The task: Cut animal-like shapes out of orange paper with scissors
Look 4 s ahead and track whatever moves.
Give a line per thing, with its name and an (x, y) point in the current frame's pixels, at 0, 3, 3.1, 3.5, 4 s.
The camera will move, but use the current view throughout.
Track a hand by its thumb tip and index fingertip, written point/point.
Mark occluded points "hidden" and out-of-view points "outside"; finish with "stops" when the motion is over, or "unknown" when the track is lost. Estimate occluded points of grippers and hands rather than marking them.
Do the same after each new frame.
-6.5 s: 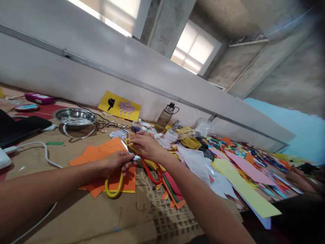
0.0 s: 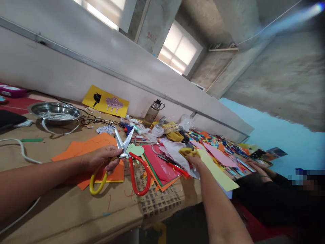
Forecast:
scissors with red and yellow handles: (123, 153) hidden (136, 135) (148, 133) (139, 135)
orange paper with animal outline: (97, 150) (100, 152) (104, 151) (113, 147) (104, 121)
left hand: (123, 150)/(120, 162) (116, 134)/(117, 125) (119, 132)/(119, 123) (123, 136)/(122, 132) (103, 108)/(104, 108)

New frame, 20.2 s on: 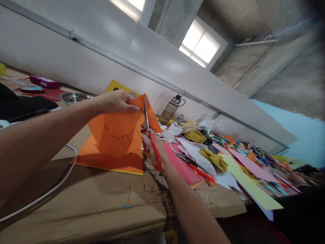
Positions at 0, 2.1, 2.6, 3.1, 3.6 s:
scissors with red and yellow handles: hidden (162, 132) (170, 133) (164, 128) (164, 126)
orange paper with animal outline: (120, 127) (144, 119) (156, 123) (149, 114) (146, 111)
left hand: (139, 113)/(135, 114) (134, 100)/(142, 109) (150, 149)/(161, 131) (151, 117)/(160, 126) (148, 118)/(156, 116)

